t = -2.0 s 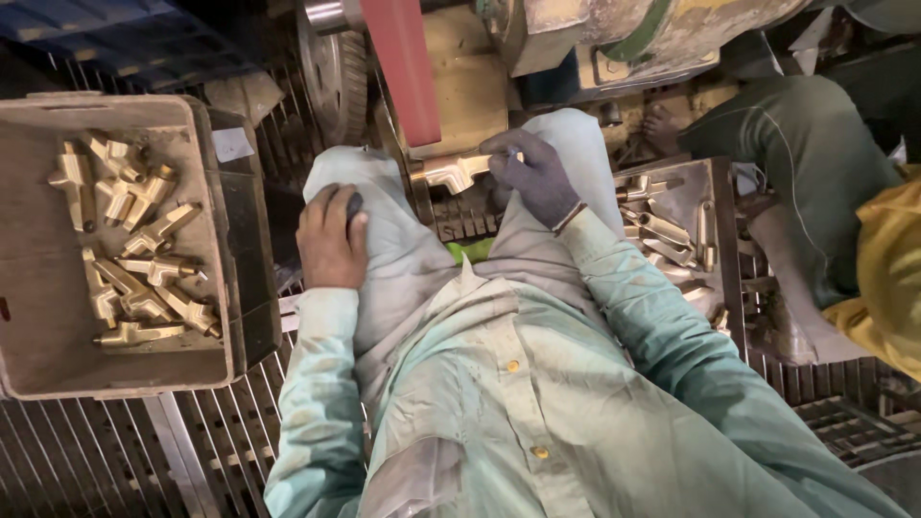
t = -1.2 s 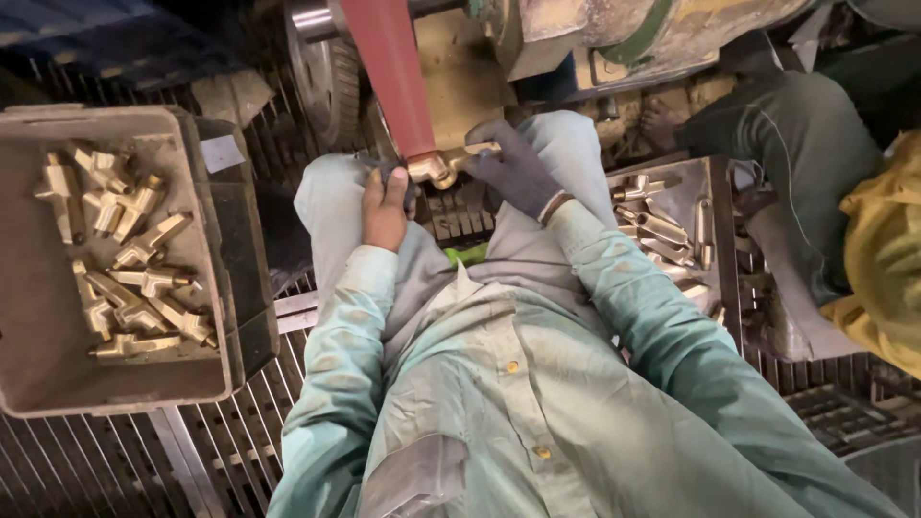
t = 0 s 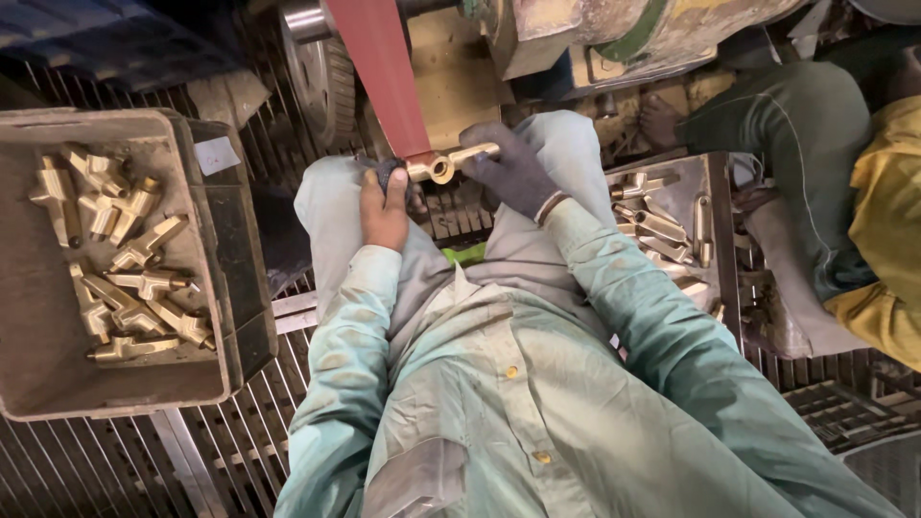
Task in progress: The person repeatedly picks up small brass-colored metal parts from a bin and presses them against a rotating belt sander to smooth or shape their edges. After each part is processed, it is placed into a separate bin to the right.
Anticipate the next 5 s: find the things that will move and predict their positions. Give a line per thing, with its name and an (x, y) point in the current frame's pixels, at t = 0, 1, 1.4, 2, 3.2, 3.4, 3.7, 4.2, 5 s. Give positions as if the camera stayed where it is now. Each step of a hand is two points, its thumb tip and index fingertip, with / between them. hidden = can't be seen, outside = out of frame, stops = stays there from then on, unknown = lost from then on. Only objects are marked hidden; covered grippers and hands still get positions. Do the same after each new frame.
right hand: (469, 164)/(469, 143) (471, 155)/(480, 138) (470, 145)/(482, 138) (465, 130)/(479, 135) (475, 150)/(477, 146) (476, 146)/(480, 141) (474, 133)/(478, 133) (475, 149)/(466, 154) (476, 148)/(476, 143)

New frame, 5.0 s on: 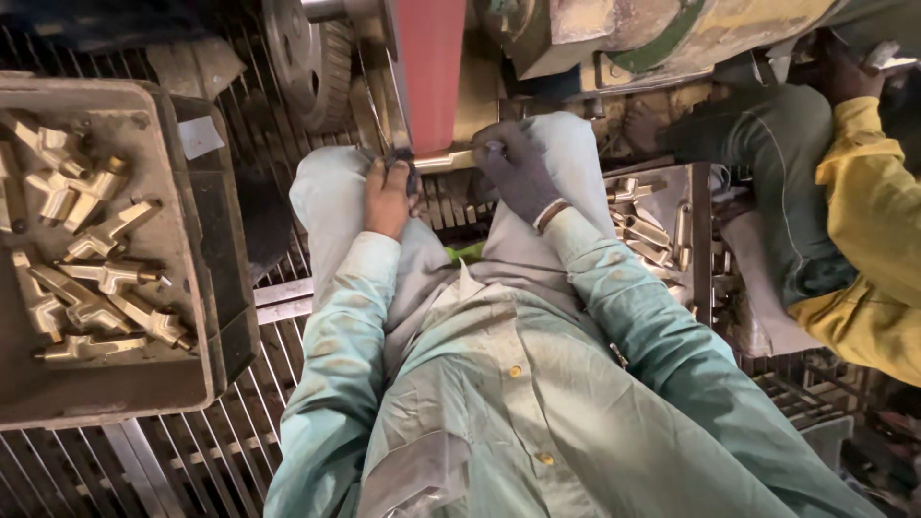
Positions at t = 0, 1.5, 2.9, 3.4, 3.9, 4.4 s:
brass T-shaped fitting: (450, 160) (455, 157) (458, 177) (584, 160) (655, 209) (633, 201)
small dark cloth pad: (403, 168) (403, 170) (400, 177) (373, 171) (387, 178) (390, 180)
left hand: (402, 162)/(406, 166) (404, 164)/(407, 168) (404, 175)/(405, 173) (379, 164)/(372, 155) (392, 166)/(388, 145) (399, 167)/(392, 151)
right hand: (484, 152)/(483, 147) (484, 158)/(485, 140) (501, 162)/(493, 188) (641, 179)/(614, 193) (615, 241)/(634, 241) (610, 216)/(609, 217)

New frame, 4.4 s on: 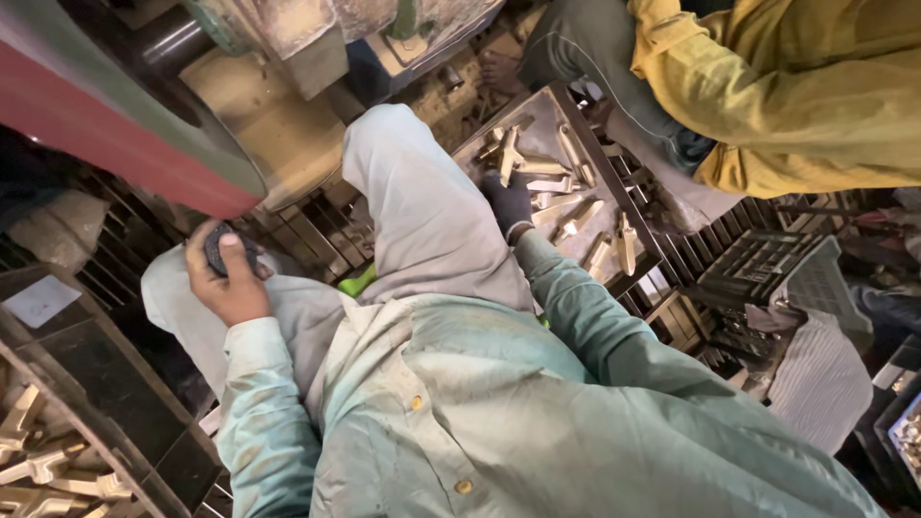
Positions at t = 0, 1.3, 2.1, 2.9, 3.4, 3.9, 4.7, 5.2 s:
brass T-shaped fitting: (95, 478) (95, 478) (123, 448) (199, 348) (312, 279) (291, 254) (288, 226) (302, 221)
small dark cloth pad: (227, 250) (44, 470) hidden hidden (295, 315) (244, 284) (239, 220) hidden
left hand: (228, 235)/(218, 222) (42, 440)/(27, 445) (165, 427)/(133, 439) (169, 361)/(177, 328) (254, 281)/(295, 262) (253, 270)/(253, 248) (245, 208)/(244, 202) (246, 201)/(258, 208)
right hand: (491, 177)/(494, 177) (326, 241)/(317, 229) (324, 243)/(316, 224) (312, 288)/(273, 256) (333, 295)/(315, 263) (320, 245)/(300, 230) (291, 225)/(278, 224) (323, 245)/(299, 212)

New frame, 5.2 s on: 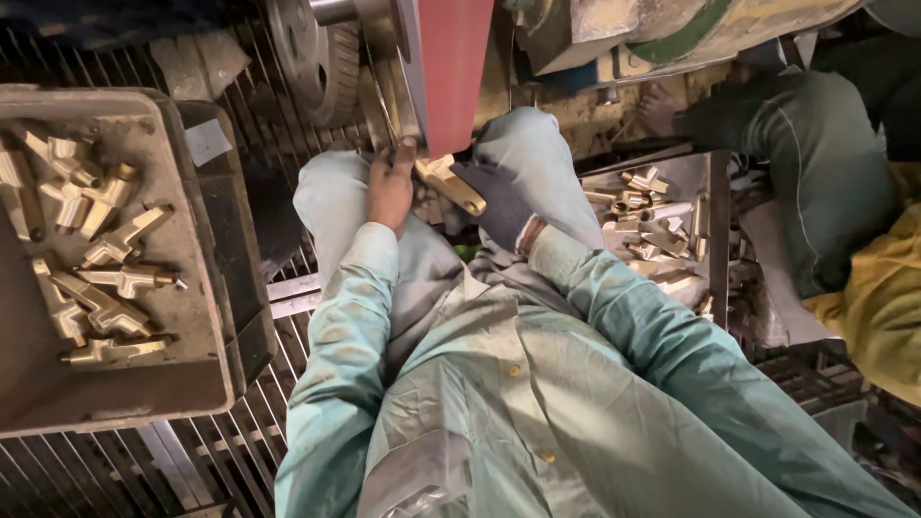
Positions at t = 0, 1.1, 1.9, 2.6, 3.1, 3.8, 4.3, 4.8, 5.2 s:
brass T-shaped fitting: (443, 180) (441, 183) (459, 227) (459, 203) (462, 177) (456, 179) (450, 179) (441, 174) (436, 178)
small dark cloth pad: hidden hidden (409, 207) (429, 226) (429, 201) hidden hidden hidden hidden
left hand: (408, 141)/(404, 149) (403, 143)/(406, 142) (426, 201)/(414, 169) (457, 230)/(441, 186) (456, 199)/(444, 175) (447, 181)/(453, 177) (438, 172)/(453, 184) (426, 165)/(442, 180) (425, 166)/(438, 177)
right hand: (458, 211)/(452, 172) (460, 199)/(449, 182) (476, 245)/(453, 199) (477, 208)/(473, 173) (479, 177)/(476, 131) (464, 143)/(459, 119) (467, 138)/(460, 129) (460, 152)/(445, 143) (456, 132)/(443, 140)

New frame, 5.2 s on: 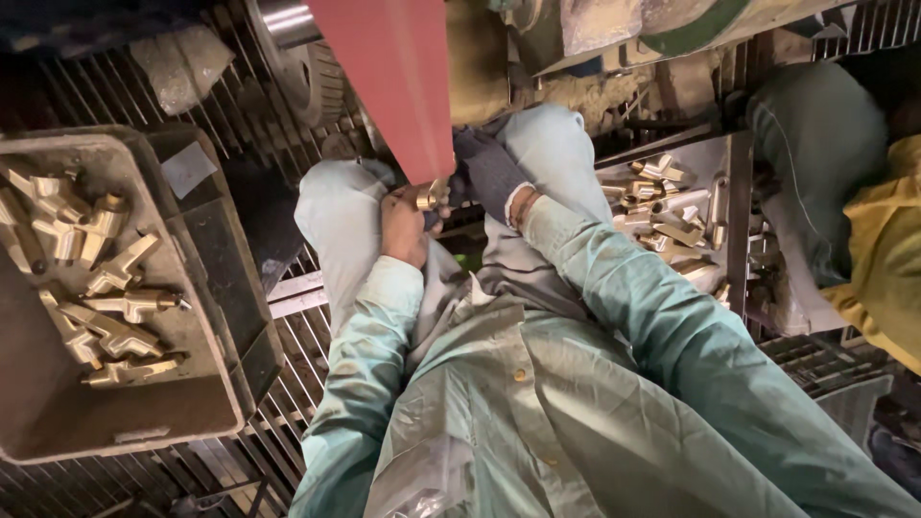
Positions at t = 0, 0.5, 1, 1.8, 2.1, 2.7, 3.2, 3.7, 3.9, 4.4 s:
brass T-shaped fitting: (435, 193) (439, 203) (447, 201) (470, 247) (466, 255) (479, 237) (433, 266) (449, 214) (447, 199) (444, 197)
small dark cloth pad: hidden hidden hidden (423, 256) (415, 270) (448, 286) (382, 242) (399, 226) (403, 212) hidden
left hand: (423, 177)/(438, 188) (425, 183)/(443, 191) (434, 199)/(448, 198) (449, 259)/(447, 225) (443, 275)/(437, 233) (468, 280)/(454, 259) (404, 229)/(405, 224) (388, 198)/(397, 198) (390, 181)/(395, 178) (389, 177)/(393, 170)
right hand: (454, 142)/(441, 148) (460, 164)/(442, 147) (470, 155)/(460, 139) (509, 237)/(493, 198) (506, 224)/(482, 204) (480, 261)/(464, 257) (466, 298)/(480, 292) (495, 224)/(489, 197) (482, 209)/(481, 182) (480, 183)/(480, 180)

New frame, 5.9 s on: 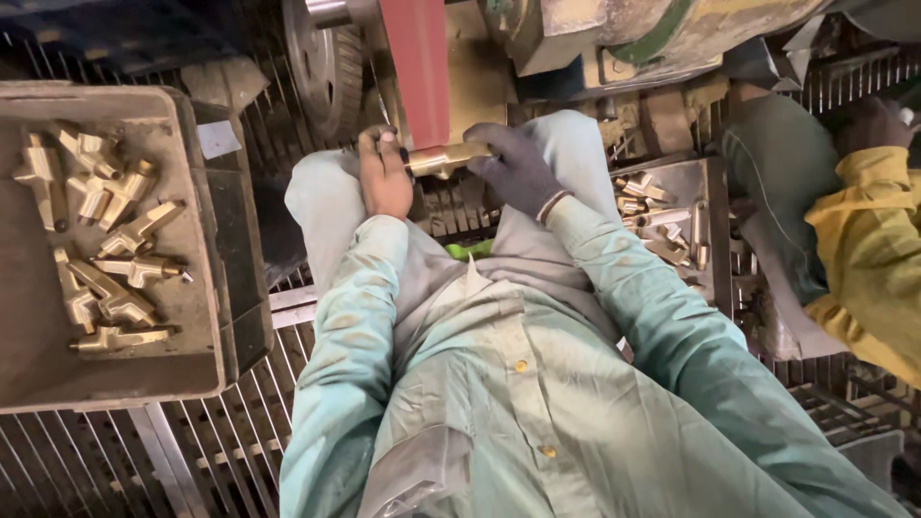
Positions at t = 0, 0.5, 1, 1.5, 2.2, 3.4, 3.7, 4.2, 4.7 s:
brass T-shaped fitting: (445, 158) (448, 163) (457, 155) (455, 156) (465, 155) (447, 155) (445, 161) (448, 161) (439, 168)
small dark cloth pad: (404, 158) (406, 173) (420, 166) (424, 171) hidden (408, 155) hidden hidden hidden
right hand: (473, 163)/(472, 141) (488, 170)/(486, 143) (489, 161)/(488, 133) (484, 140)/(485, 139) (485, 149)/(488, 137) (474, 159)/(471, 139) (478, 149)/(475, 143) (480, 128)/(480, 145) (477, 165)/(466, 153)

